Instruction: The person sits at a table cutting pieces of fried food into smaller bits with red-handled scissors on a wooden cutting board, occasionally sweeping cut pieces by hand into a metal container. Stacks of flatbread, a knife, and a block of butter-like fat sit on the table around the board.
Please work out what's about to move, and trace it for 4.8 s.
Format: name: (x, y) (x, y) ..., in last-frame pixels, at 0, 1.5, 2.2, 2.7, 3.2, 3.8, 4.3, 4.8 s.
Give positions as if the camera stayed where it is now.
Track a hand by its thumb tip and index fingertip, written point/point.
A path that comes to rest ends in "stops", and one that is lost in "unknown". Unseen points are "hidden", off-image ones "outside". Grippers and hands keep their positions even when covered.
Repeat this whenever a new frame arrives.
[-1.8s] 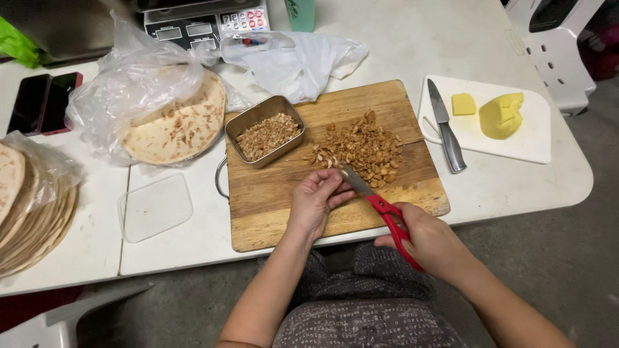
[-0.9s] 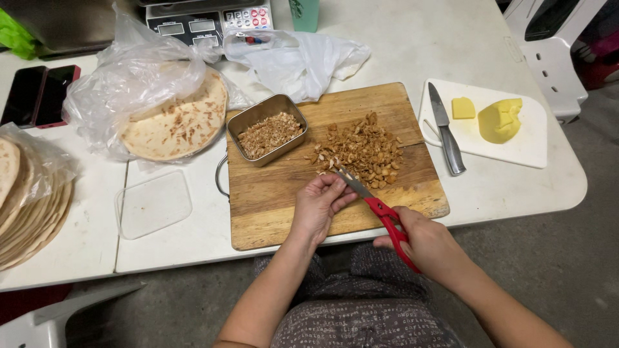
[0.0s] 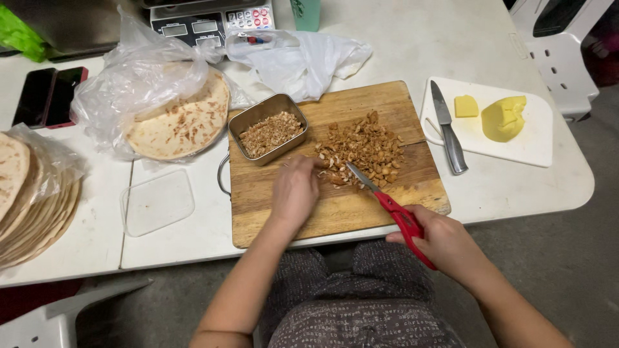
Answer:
red-handled scissors: (387, 202) (381, 217) (385, 217) (382, 217) (384, 219) (382, 219) (387, 220) (395, 216)
left hand: (315, 168)/(318, 165) (348, 189)/(350, 191) (348, 190)/(351, 191) (348, 190)/(351, 191) (348, 191)/(352, 190) (345, 191)/(349, 192) (345, 192)/(343, 194) (324, 164)/(320, 158)
right hand: (388, 241)/(405, 219) (378, 251)/(393, 233) (382, 250)/(398, 231) (380, 250)/(394, 227) (381, 252)/(394, 223) (380, 253)/(393, 228) (388, 253)/(404, 243) (390, 249)/(406, 237)

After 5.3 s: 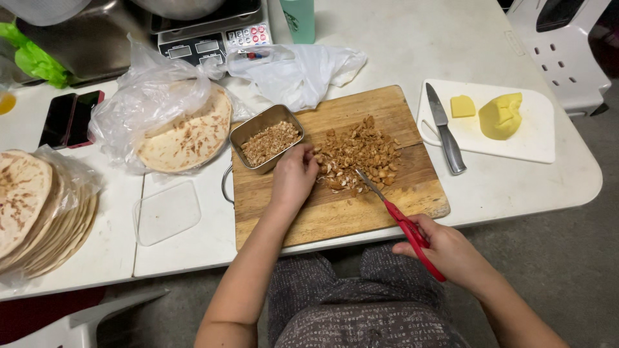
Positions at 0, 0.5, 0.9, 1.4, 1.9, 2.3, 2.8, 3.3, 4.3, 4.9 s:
red-handled scissors: (396, 213) (383, 204) (383, 205) (386, 208) (388, 208) (385, 208) (384, 208) (387, 206) (383, 208) (382, 208)
small fried food piece: (315, 154) (346, 173) (347, 179) stops
left hand: (314, 158)/(311, 149) (346, 181)/(351, 172) (346, 186)/(351, 183) (345, 186)/(350, 177) (347, 187)/(346, 183) stops
right hand: (391, 249)/(411, 232) (377, 243)/(402, 202) (380, 242)/(400, 206) (383, 248)/(403, 204) (385, 242)/(405, 215) (383, 244)/(402, 209) (383, 248)/(403, 207) (386, 244)/(402, 210) (379, 247)/(396, 208) (380, 248)/(400, 206)

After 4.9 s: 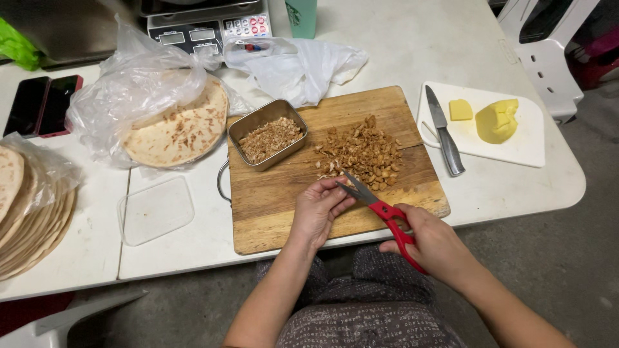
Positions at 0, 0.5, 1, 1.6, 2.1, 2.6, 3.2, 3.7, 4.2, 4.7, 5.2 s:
left hand: (343, 189)/(344, 181) (342, 187)/(341, 182) (341, 191)/(337, 187) (308, 154)/(311, 146) (336, 177)/(337, 168) (343, 182)/(344, 179) stops
right hand: (381, 249)/(400, 208) (385, 247)/(400, 214) (386, 252)/(397, 223) (395, 246)/(410, 220) (381, 245)/(402, 203) (374, 242)/(396, 201) (378, 247)/(398, 203) (380, 240)/(398, 212) (380, 243)/(396, 211) (382, 246)/(399, 207) (386, 248)/(398, 210)

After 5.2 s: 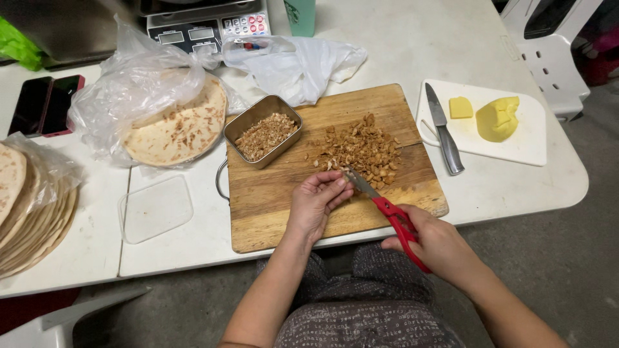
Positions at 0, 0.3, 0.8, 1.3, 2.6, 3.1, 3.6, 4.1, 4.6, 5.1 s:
red-handled scissors: (386, 208) (382, 208) (383, 209) (392, 206) (402, 196) (381, 205) stops
left hand: (341, 181)/(340, 174) (341, 181)/(338, 176) (341, 182)/(337, 176) (327, 163)/(333, 157) (337, 142)/(341, 138) (341, 184)/(345, 179) stops
right hand: (384, 246)/(396, 209) (381, 244)/(397, 209) (382, 247)/(397, 207) (392, 241)/(406, 216) (396, 231)/(414, 198) (379, 242)/(395, 202) (381, 244)/(394, 211) (380, 243)/(395, 214) (380, 243)/(397, 212) (380, 246)/(396, 208)

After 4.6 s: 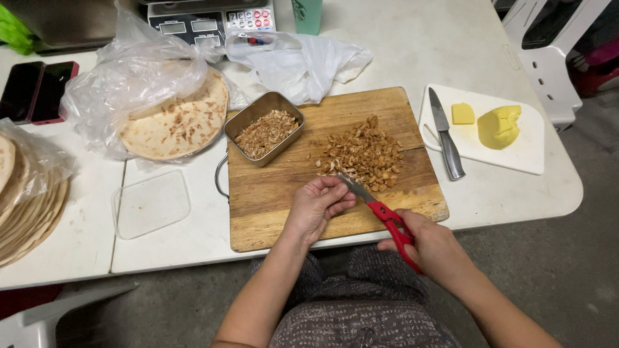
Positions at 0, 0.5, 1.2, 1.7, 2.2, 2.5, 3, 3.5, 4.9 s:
small fried food piece: hidden hidden hidden hidden hidden hidden (338, 162) (341, 175) (345, 176)
left hand: (343, 186)/(344, 183) (342, 185)/(344, 179) (341, 184)/(343, 179) (341, 185)/(343, 177) (337, 182)/(341, 180) (301, 162)/(306, 152) (334, 169)/(337, 164) (342, 180)/(338, 173) (342, 175)/(343, 171)
right hand: (379, 246)/(395, 216) (378, 249)/(395, 212) (380, 249)/(396, 212) (381, 252)/(395, 211) (384, 247)/(401, 223) (388, 248)/(406, 226) (385, 246)/(400, 212) (381, 246)/(398, 222) (380, 240)/(398, 208)

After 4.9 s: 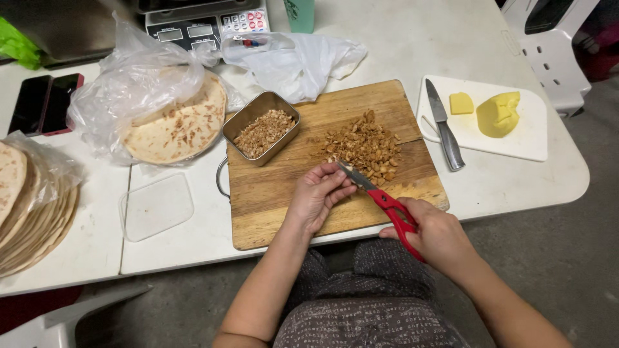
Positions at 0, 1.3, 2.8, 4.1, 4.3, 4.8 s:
red-handled scissors: (383, 200) (396, 200) (397, 192) (380, 186) stops
left hand: (341, 172)/(343, 169) (310, 183)/(307, 177) (327, 184)/(321, 173) (341, 163)/(341, 158) stops
right hand: (382, 234)/(398, 203) (393, 234)/(405, 218) (398, 228)/(410, 201) (378, 221)/(394, 191) (379, 223)/(394, 198) (380, 225)/(397, 192)

